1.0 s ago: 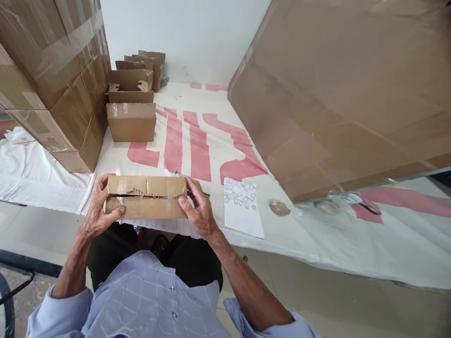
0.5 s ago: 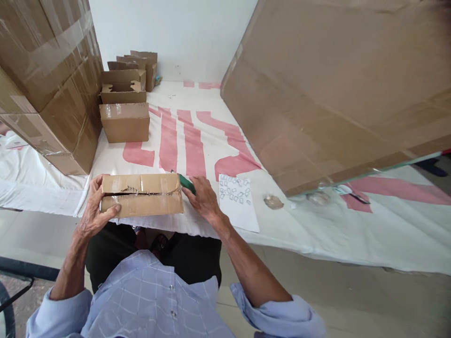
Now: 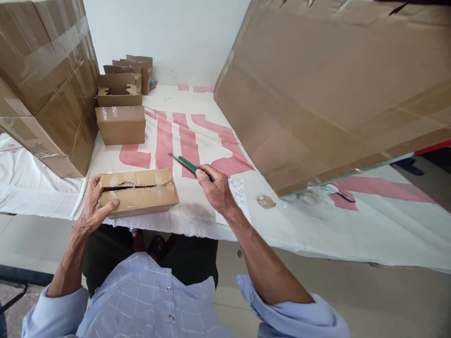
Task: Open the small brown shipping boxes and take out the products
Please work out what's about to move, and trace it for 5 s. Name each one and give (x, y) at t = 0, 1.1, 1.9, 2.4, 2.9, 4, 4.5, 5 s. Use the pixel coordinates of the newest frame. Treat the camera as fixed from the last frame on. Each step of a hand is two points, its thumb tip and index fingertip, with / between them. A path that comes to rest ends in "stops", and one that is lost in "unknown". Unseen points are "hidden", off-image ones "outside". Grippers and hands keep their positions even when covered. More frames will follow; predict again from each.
small brown cardboard box: (138, 192) (146, 197) (145, 196) (143, 192) (143, 191) (145, 200) stops
green utility knife: (187, 165) (180, 188) (193, 187) (186, 189) hidden (200, 191) stops
left hand: (116, 199)/(116, 185) (128, 205)/(127, 187) (121, 202)/(119, 182) (109, 180)/(111, 177) (114, 178)/(113, 175) (119, 191)/(117, 190) (119, 186)/(118, 185) (121, 187)/(121, 186)
right hand: (195, 171)/(190, 175) (172, 187)/(190, 195) (193, 189)/(193, 188) (172, 186)/(169, 180) (173, 196)/(171, 195) (172, 191)/(168, 187) (169, 181)/(169, 188) (168, 180)/(170, 189)

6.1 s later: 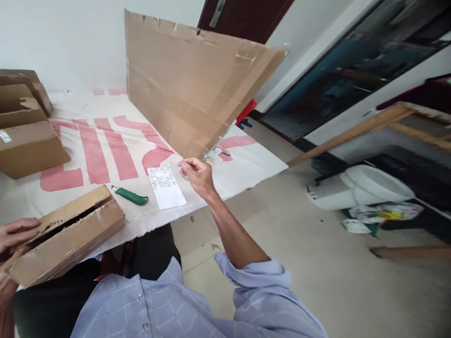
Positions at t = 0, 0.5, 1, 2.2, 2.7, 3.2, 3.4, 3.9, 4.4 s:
green utility knife: (131, 196) (131, 196) (131, 196) (131, 196) (118, 205) (119, 206) (121, 207) (121, 207) hidden
right hand: (178, 164)/(179, 167) (193, 170)/(192, 175) (186, 177)/(186, 181) (133, 197)/(125, 188) (98, 212)/(93, 217) (99, 209)/(94, 216) (101, 208)/(94, 215) (100, 211)/(96, 219) (100, 210)/(99, 220)

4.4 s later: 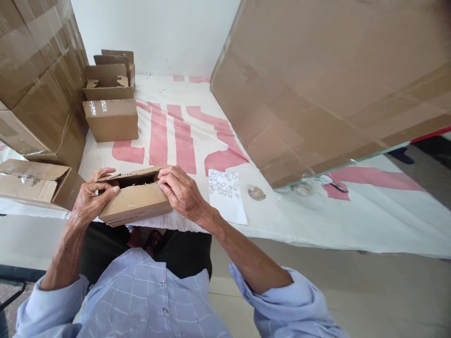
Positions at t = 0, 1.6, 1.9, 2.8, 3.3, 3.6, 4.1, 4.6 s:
left hand: (120, 188)/(117, 195) (117, 182)/(116, 185) (118, 184)/(115, 185) (125, 184)/(118, 192) (110, 181)/(113, 180) unknown
right hand: (163, 182)/(159, 190) (266, 183)/(266, 185) (262, 184)/(263, 184) (258, 186)/(252, 185) (258, 185)/(256, 182) (209, 176)/(203, 166) (160, 198)/(158, 196) (168, 219)/(170, 228)

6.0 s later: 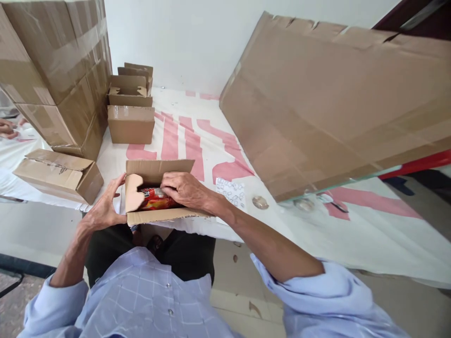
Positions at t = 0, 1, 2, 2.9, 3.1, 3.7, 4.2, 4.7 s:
small brown cardboard box: (161, 192) (174, 296) stops
red snack packet: (156, 198) (180, 234) (186, 223) (182, 216) (185, 215) (189, 214) (203, 177) (184, 168)
left hand: (134, 221)/(126, 171) (182, 248)/(169, 207) (183, 245)/(177, 218) (181, 239)/(174, 216) (182, 239)/(176, 215) (186, 237)/(179, 211) (193, 205)/(186, 179) (185, 186)/(178, 169)
right hand: (164, 186)/(166, 196) (213, 252)/(216, 218) (194, 230)/(185, 217) (189, 223)/(182, 209) (192, 223)/(185, 206) (198, 225)/(188, 204) (214, 196)/(201, 179) (193, 172)/(188, 169)

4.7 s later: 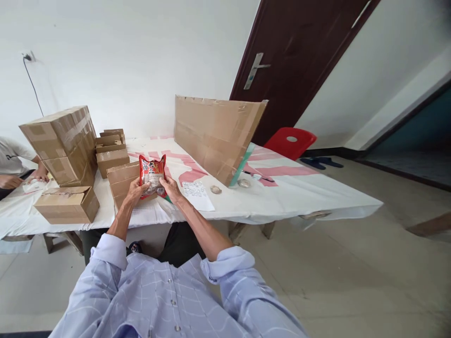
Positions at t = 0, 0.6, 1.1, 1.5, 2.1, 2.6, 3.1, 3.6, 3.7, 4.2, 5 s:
small brown cardboard box: (125, 184) (125, 184) (125, 184) (138, 188) (142, 199) (143, 197) (142, 196) (136, 194) (127, 188) (123, 176) (117, 161)
green utility knife: (174, 198) (174, 198) (174, 198) (174, 198) (174, 198) (174, 198) (174, 198) (174, 198) (174, 198) (160, 188) (168, 198)
red snack packet: (152, 175) (156, 191) (151, 167) (148, 155) (118, 176) (119, 173) (122, 168) (122, 168) (122, 168) (122, 168) hidden
left hand: (153, 182)/(151, 178) (154, 197)/(150, 180) (138, 169)/(134, 157) (128, 197)/(127, 187) (118, 208)/(123, 205) (121, 207)/(122, 199) (120, 206)/(121, 201) (133, 213)/(131, 216) (141, 207)/(138, 207) (131, 182)/(129, 190) (126, 164)/(123, 171)
right hand: (158, 176)/(158, 178) (162, 197)/(159, 188) (155, 171)/(151, 162) (151, 157)/(148, 151) (123, 176)/(120, 172) (120, 179)/(121, 178) (150, 185)/(149, 183) (144, 185)/(143, 181) (134, 177)/(133, 175) (153, 184)/(150, 181) (172, 202)/(170, 196)

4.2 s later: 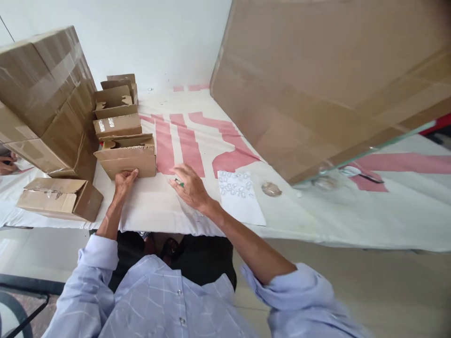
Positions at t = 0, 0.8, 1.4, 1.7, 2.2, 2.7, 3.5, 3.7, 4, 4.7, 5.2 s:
small brown cardboard box: (128, 157) (120, 131) (123, 123) (122, 132) stops
green utility knife: (180, 183) (189, 189) (189, 187) (188, 185) (190, 184) (191, 193) (188, 195) (185, 196) (200, 208) hidden hidden
small brown taped cardboard box: (60, 199) (60, 199) (60, 199) (60, 199) (60, 199) (60, 199) (83, 202) (106, 202) (128, 198) (155, 202) (159, 204)
left hand: (138, 168)/(135, 177) (131, 138)/(127, 148) (143, 142)/(137, 140) (152, 166)/(147, 158) (146, 209)/(142, 198) (122, 233)/(121, 221) (58, 212)/(46, 203) (79, 209)/(70, 200) (99, 206)/(92, 200) (127, 243)/(110, 188) (141, 257)/(123, 200)
right hand: (170, 179)/(166, 172) (194, 199)/(191, 189) (193, 196)/(192, 188) (193, 195)/(193, 189) (197, 197)/(197, 186) (218, 213)/(219, 205) (193, 200)/(192, 195) (186, 197)/(185, 189) (162, 198)/(157, 185) (183, 190)/(180, 187) (189, 188)/(188, 187)

